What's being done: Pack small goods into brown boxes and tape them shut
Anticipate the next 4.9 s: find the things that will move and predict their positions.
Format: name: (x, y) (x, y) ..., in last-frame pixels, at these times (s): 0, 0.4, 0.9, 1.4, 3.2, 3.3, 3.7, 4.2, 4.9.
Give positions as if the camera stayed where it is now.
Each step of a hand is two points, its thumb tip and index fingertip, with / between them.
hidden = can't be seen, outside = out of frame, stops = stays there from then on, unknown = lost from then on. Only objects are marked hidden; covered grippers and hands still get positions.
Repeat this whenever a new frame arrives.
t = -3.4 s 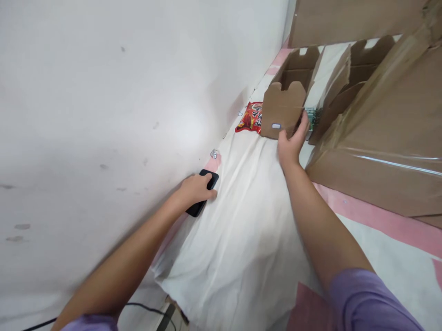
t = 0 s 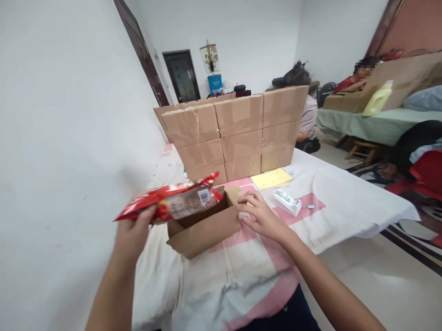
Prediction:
brown cardboard box: (206, 226) (207, 227) (205, 231) (212, 225) (220, 209) (217, 208) (211, 208) (215, 210) (214, 211)
red snack bag: (173, 202) (204, 212) (198, 214) (217, 212) (217, 212) (217, 212) (217, 212) hidden hidden
left hand: (163, 202)/(166, 194) (205, 215)/(209, 215) (195, 205)/(202, 206) (144, 217)/(144, 217) (179, 220)/(179, 214) (184, 222)/(183, 210) (175, 222)/(192, 208) (192, 215)/(194, 205) (219, 224)/(214, 204)

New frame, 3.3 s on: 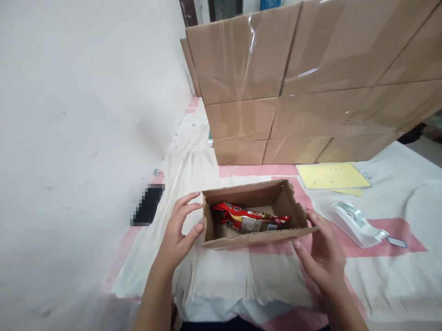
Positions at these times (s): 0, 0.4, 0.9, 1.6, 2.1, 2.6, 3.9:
brown cardboard box: (253, 218) (244, 216) (247, 217) (245, 214) (244, 213) (244, 213) (240, 216)
left hand: (203, 226)/(204, 207) (191, 228)/(215, 203) (214, 210)/(218, 197) (249, 234)/(247, 206) (246, 237)/(248, 206) (248, 238)/(248, 204) (247, 237)/(244, 208)
right hand: (292, 236)/(303, 214) (283, 231)/(280, 219) (280, 218)/(272, 209) (371, 214)/(371, 225) (359, 222)/(386, 233) (375, 227)/(387, 241) (391, 237)/(411, 238)

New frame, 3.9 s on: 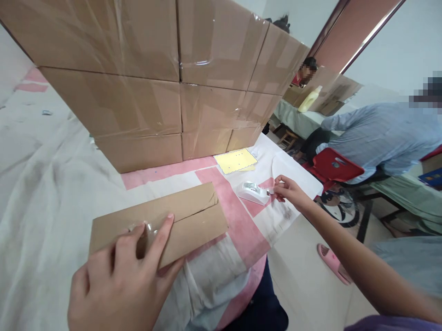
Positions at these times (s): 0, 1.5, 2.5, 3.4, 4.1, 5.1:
brown cardboard box: (162, 230) (160, 229) (165, 226) (166, 224) (167, 223) (170, 237)
left hand: (177, 249)/(164, 219) (176, 250)/(164, 217) (179, 241)/(166, 214) (181, 243)/(166, 217) (178, 242)/(166, 215) (174, 253)/(183, 233)
right hand: (270, 190)/(277, 186) (267, 191)/(274, 191) (204, 209)/(196, 214) (190, 216)/(185, 221) (181, 213)/(173, 209) (218, 270)/(201, 214)

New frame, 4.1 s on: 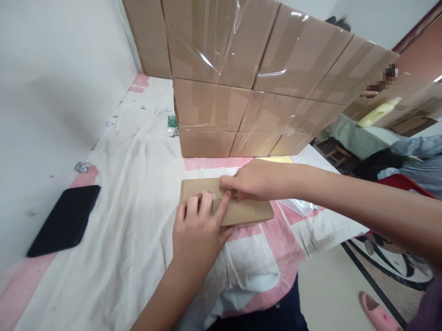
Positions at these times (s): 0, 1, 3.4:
brown cardboard box: (224, 201) (229, 211) hidden
green and white packet: (173, 124) hidden (147, 122)
left hand: (230, 219)/(227, 194) (227, 226)/(238, 212) (155, 127)/(148, 123)
right hand: (239, 195)/(232, 191) (263, 254)/(255, 201) (152, 121)/(173, 109)

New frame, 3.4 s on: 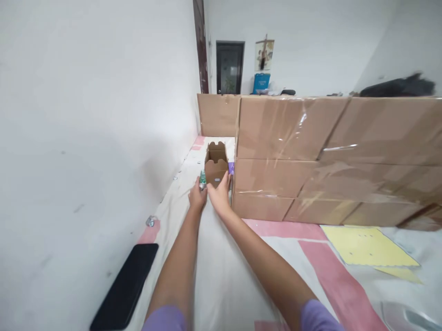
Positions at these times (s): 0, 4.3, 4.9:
brown cardboard box: (216, 165) outside outside

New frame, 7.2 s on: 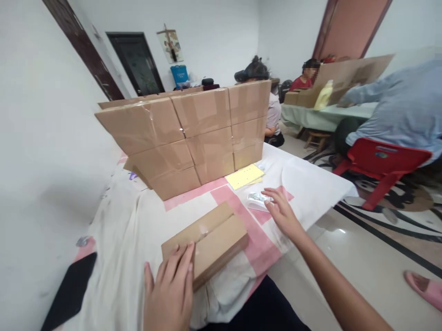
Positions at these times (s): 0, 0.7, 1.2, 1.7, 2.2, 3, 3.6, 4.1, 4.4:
left hand: (187, 270)/(194, 242) (196, 265)/(194, 244) (198, 267)/(194, 245) (201, 267)/(194, 245) (199, 267)/(194, 245) (200, 268)/(194, 243) (199, 270)/(192, 243) (199, 267)/(192, 243) (202, 264)/(194, 245)
right hand: (262, 202)/(258, 192) (261, 199)/(265, 199) (262, 200)/(270, 203) (265, 198)/(271, 201) (267, 198)/(273, 201) (269, 195)/(276, 197) (268, 197)/(277, 192) stops

